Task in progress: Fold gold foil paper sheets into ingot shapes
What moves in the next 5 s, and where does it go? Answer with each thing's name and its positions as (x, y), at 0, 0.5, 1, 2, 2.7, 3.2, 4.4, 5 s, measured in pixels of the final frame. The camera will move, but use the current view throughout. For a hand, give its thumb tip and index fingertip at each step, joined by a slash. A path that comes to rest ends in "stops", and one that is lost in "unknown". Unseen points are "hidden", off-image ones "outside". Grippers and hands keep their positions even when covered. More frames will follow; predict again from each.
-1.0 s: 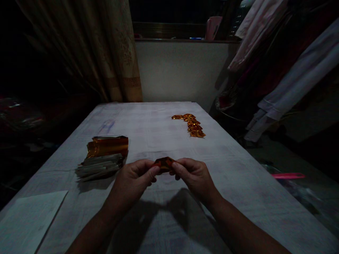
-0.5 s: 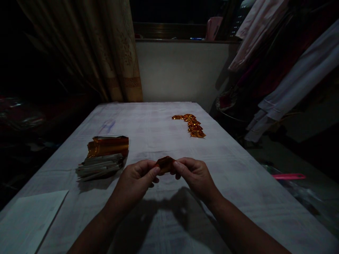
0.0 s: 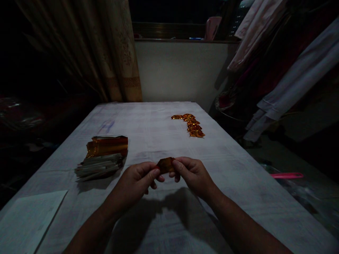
folded gold foil ingot: (165, 165) (167, 175) (168, 170) (164, 154) (160, 158) (161, 160) (163, 165) (162, 167)
left hand: (162, 172)/(163, 176) (165, 176)/(164, 185) (162, 172)/(159, 182) (160, 169)/(158, 164) (149, 155)/(144, 162) (153, 165)/(155, 159) (151, 170)/(150, 176) (151, 168)/(150, 174)
right hand: (170, 162)/(164, 169) (164, 172)/(166, 175) (162, 180)/(161, 175) (173, 160)/(172, 166) (168, 165)/(167, 172) (167, 164)/(166, 169) (171, 164)/(167, 163) (170, 165)/(168, 167)

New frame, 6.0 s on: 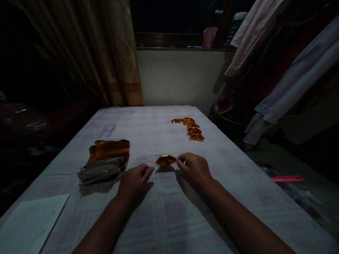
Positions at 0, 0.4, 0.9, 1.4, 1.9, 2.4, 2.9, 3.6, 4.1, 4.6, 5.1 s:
folded gold foil ingot: (166, 159) (178, 124) stops
gold foil sheet: hidden hidden hidden hidden hidden hidden (107, 155) (113, 153) (152, 162) (167, 171) (166, 171)
stack of foil paper sheets: (105, 162) (105, 162) (105, 162) (105, 162) (105, 162) (105, 162) (105, 162) (105, 162) (105, 162) (109, 160) (104, 150)
left hand: (150, 168)/(150, 175) (143, 161)/(145, 170) (142, 161)/(144, 171) (142, 161)/(144, 171) (144, 164)/(145, 174) (116, 187)/(121, 194) (89, 179)/(97, 185) (89, 177)/(96, 183) (99, 182)/(105, 186) (94, 182)/(103, 157) (107, 165)/(109, 156)
right hand: (178, 160)/(176, 163) (186, 125)/(185, 126) (186, 123)/(187, 125) (187, 124)/(186, 126) (172, 156)/(171, 158) (161, 174)/(158, 172) (133, 151)/(132, 152) (131, 149)/(131, 152) (163, 157)/(164, 161) (175, 163)/(175, 163) (177, 164)/(174, 163)

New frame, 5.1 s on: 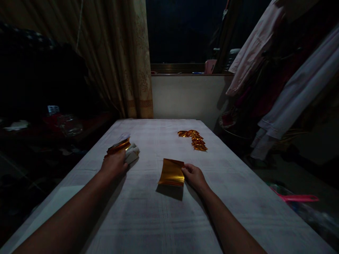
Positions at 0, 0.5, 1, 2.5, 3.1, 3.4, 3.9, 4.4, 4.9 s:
gold foil sheet: (172, 173) (172, 174) (171, 174) (171, 176) (171, 170) (177, 167) stops
stack of foil paper sheets: (123, 152) (131, 154) (131, 154) (128, 152) (126, 154) (126, 153) (128, 156) (131, 151) (123, 157)
left hand: (124, 164)/(126, 157) (143, 154)/(135, 145) (136, 168)/(134, 157) (132, 161)/(138, 150) (128, 163)/(131, 154) (129, 159)/(129, 155) (135, 171)/(139, 159) (117, 148)/(123, 151) (120, 142)/(122, 145)
right hand: (181, 168)/(179, 168) (181, 169)/(179, 169) (182, 170)/(178, 170) (182, 169)/(179, 170) (167, 161)/(167, 156) (141, 152)/(143, 154) (135, 150)/(136, 152) (140, 153)/(143, 144) (123, 167)/(119, 164)

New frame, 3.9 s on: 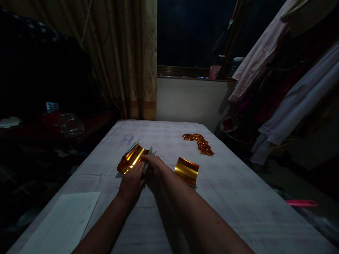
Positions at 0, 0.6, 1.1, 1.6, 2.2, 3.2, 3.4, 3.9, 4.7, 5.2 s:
gold foil sheet: (186, 171) (186, 171) (186, 171) (186, 171) (186, 171) (184, 170) (184, 171) (186, 171) (176, 179) (181, 185)
stack of foil paper sheets: (136, 159) (140, 154) (132, 161) (129, 165) (129, 167) stops
left hand: (143, 175)/(146, 163) (126, 151)/(130, 153) (128, 145)/(129, 147) (122, 155)/(119, 145) (134, 168)/(135, 159) (142, 172)/(138, 161) (150, 173)/(148, 162) (177, 180)/(179, 179) (165, 168)/(166, 163) (178, 187)/(177, 175)
right hand: (141, 153)/(142, 154) (149, 157)/(151, 147) (133, 171)/(128, 168) (113, 195)/(114, 171) (131, 182)/(137, 168) (198, 170)/(196, 164) (198, 170)/(196, 163) (203, 171)/(198, 163) (196, 173)/(193, 165) (193, 185)/(186, 174)

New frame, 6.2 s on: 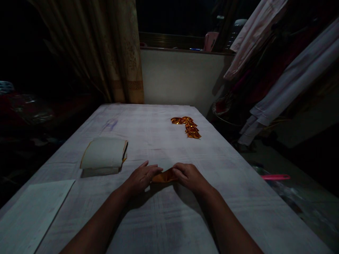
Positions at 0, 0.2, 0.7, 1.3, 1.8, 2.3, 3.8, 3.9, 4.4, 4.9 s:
gold foil sheet: (164, 177) (162, 175) (162, 174) (162, 175) (161, 175) (161, 175) (159, 175) (159, 175) (159, 174) (156, 175)
left hand: (154, 169)/(164, 172) (156, 173)/(159, 162) (154, 174)/(156, 160) (154, 171)/(154, 161) (154, 167)/(149, 173) (153, 166)/(149, 172) (149, 168)/(149, 162) (150, 168)/(152, 166) (150, 172)/(152, 170) (151, 172)/(152, 170)
right hand: (173, 170)/(170, 175) (173, 168)/(170, 172) (168, 166)/(167, 165) (170, 167)/(169, 160) (170, 166)/(168, 162) (170, 166)/(168, 163) (169, 167)/(166, 163) (169, 167)/(167, 166) (169, 169)/(166, 170) (159, 168)/(160, 169)

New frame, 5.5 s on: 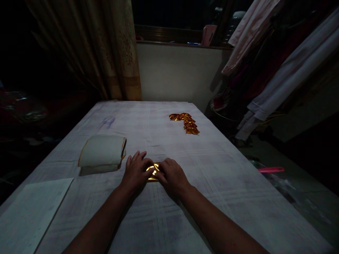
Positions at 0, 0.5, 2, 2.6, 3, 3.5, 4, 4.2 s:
left hand: (151, 168)/(152, 166) (151, 168)/(152, 166) (158, 188)/(164, 179) (142, 191)/(146, 184) (151, 177)/(154, 165) (150, 180)/(152, 165) (155, 182)/(161, 171) (161, 192)/(165, 178)
right hand: (157, 172)/(158, 170) (163, 179)/(161, 173) (165, 197)/(162, 176) (165, 196)/(162, 176) (167, 195)/(163, 176) (150, 192)/(153, 168) (161, 190)/(164, 167) (161, 190)/(163, 167)

